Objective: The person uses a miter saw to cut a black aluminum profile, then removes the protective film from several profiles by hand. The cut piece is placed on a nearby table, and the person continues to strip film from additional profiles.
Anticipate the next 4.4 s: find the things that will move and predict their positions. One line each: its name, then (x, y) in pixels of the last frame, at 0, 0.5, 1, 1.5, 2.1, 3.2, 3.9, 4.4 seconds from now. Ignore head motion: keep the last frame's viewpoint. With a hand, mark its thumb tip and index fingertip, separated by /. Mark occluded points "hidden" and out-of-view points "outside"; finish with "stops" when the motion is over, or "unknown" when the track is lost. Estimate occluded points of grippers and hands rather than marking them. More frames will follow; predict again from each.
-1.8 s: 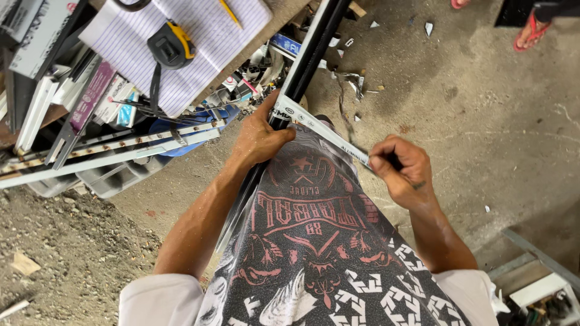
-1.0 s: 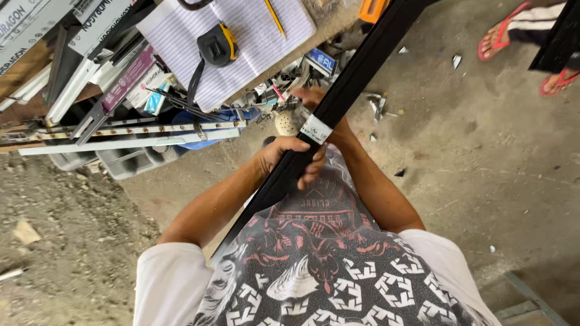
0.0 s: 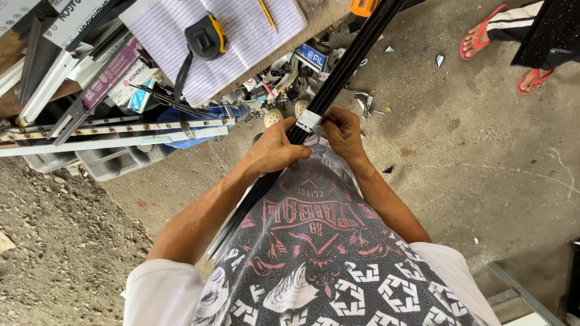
bundle of black aluminum profiles: (324, 98) (324, 102) (319, 91) (310, 98) (318, 141) (374, 124) (352, 149) (346, 150)
white printed protective film strip: (309, 120) (310, 132) (300, 117) (320, 139) (285, 173) (335, 167) (347, 172) (347, 163)
left hand: (305, 152)/(298, 124) (293, 131)/(313, 160) (317, 143)/(294, 109) (298, 148)/(299, 127) (279, 200)/(294, 185) (329, 189)/(323, 166) (330, 214)/(320, 183) (342, 200)/(323, 172)
right hand: (328, 121)/(320, 119) (318, 119)/(314, 102) (310, 119)/(308, 110) (348, 155)/(349, 156) (358, 110)/(353, 114) (363, 132)/(358, 126) (365, 161)/(356, 154) (363, 165)/(380, 163)

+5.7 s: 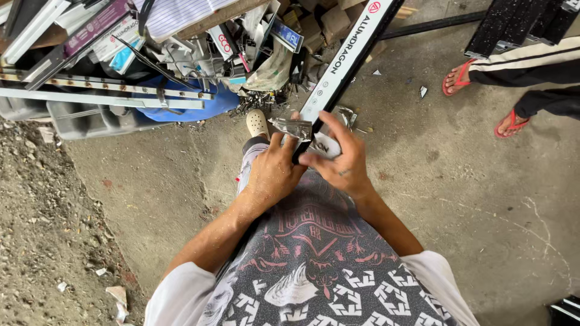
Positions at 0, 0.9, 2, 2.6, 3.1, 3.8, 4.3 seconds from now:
white printed protective film strip: (313, 140) (315, 147) (293, 153) (301, 169) (322, 146) (297, 134) (297, 135)
left hand: (303, 165)/(291, 117) (308, 147)/(293, 108) (302, 135)/(287, 111) (308, 126)/(291, 110) (304, 128)/(293, 111) (303, 132)/(278, 115) (304, 133)/(278, 118)
right hand: (308, 158)/(324, 128) (318, 149)/(313, 144) (300, 161)/(289, 153) (307, 181)/(304, 174) (342, 149)/(339, 151) (288, 92)/(284, 100) (319, 100)/(318, 110)

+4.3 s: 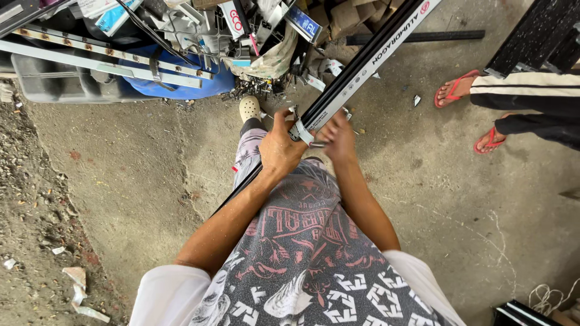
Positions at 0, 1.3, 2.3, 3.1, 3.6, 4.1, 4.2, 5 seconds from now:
bundle of black aluminum profiles: (322, 110) (353, 67) (324, 110) (321, 120) (317, 118) (321, 113) (319, 116) (328, 122)
white printed protective film strip: (305, 134) (319, 118) (313, 129) (308, 137) (314, 140) (314, 139) (323, 139) (334, 138)
left hand: (313, 133)/(287, 112) (314, 123)/(299, 111) (318, 129)/(308, 106) (313, 137)/(304, 112) (306, 136)/(299, 114) (308, 133)/(303, 117) (310, 133)/(308, 118) (310, 140)/(313, 121)
right hand: (334, 100)/(331, 110) (307, 116)/(307, 116) (327, 123)/(328, 128) (319, 141)/(314, 148) (307, 143)/(316, 135) (311, 137)/(319, 134) (311, 138)/(326, 127) (321, 138)/(346, 120)

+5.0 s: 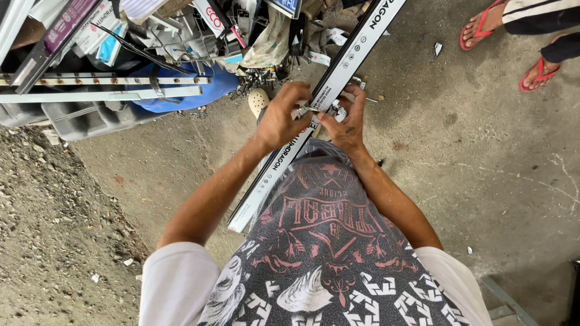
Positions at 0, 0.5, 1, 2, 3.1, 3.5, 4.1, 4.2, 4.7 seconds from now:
bundle of black aluminum profiles: (324, 94) (325, 94) (326, 90) (323, 95) (348, 65) (326, 53) (285, 82) (284, 80) (288, 94)
white printed protective film strip: (335, 110) (339, 110) (345, 106) (343, 99) (404, 24) (310, 103) (306, 103) (286, 91) (284, 111)
left hand: (310, 118)/(308, 97) (307, 118)/(313, 110) (302, 109)/(307, 101) (306, 105)/(305, 99) (264, 153)/(254, 141) (309, 80)/(304, 49) (279, 105)/(276, 82) (277, 107)/(274, 82) (273, 108)/(277, 100)
right hand: (321, 113)/(344, 88) (321, 112)/(344, 87) (322, 109)/(351, 76) (325, 102)/(336, 77) (392, 5)/(389, 7) (294, 101)/(300, 76) (310, 87)/(322, 83) (291, 88)/(309, 87) (291, 112)/(305, 79)

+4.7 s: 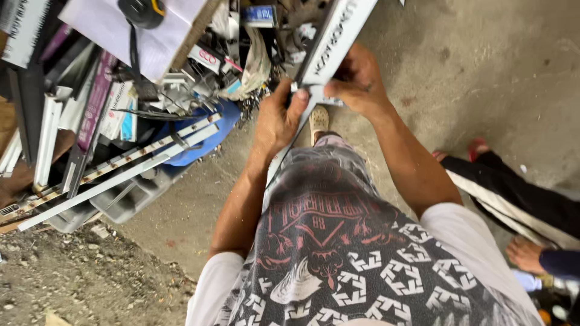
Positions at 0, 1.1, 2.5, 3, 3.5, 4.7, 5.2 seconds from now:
bundle of black aluminum profiles: (313, 77) (305, 56) (316, 70) (316, 76) (265, 68) (161, 156) (157, 161)
white printed protective film strip: (315, 93) (308, 83) (304, 93) (305, 98) (292, 101) (181, 155) (183, 168)
left hand: (306, 93)/(301, 91) (285, 66)/(288, 63) (309, 109)/(300, 76) (320, 104)/(295, 78) (285, 92)/(266, 73) (186, 196)/(168, 167) (173, 204)/(176, 189)
right hand: (324, 89)/(323, 57) (322, 86)/(325, 94) (320, 95)/(310, 87) (305, 101)/(303, 87) (327, 118)/(345, 120) (174, 143)/(166, 149) (184, 155)/(172, 156)

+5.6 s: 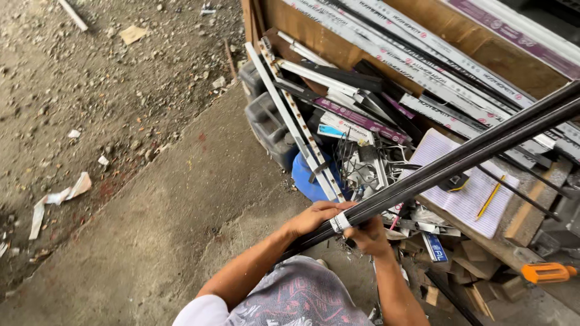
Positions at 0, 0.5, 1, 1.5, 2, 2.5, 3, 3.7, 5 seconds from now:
bundle of black aluminum profiles: (362, 212) (393, 207) (369, 181) (346, 171) (367, 206) (379, 203) (388, 197) (375, 205) (329, 176)
white printed protective film strip: (340, 223) (365, 210) (365, 211) (350, 211) (354, 216) (361, 213) (364, 212) (357, 211) (351, 214)
left hand: (338, 214)/(350, 213) (365, 237)/(361, 195) (358, 206)/(353, 170) (348, 190)/(337, 166) (344, 230)/(355, 242) (349, 221)/(363, 227) (346, 212)/(352, 224) (339, 214)/(342, 205) (324, 203)/(319, 186)
right hand: (343, 232)/(342, 207) (366, 217)/(369, 216) (375, 238)/(381, 249) (362, 257)/(364, 262) (368, 205)/(364, 198) (365, 212)/(363, 212) (373, 218)/(368, 222) (363, 217)/(365, 220) (388, 252)/(387, 253)

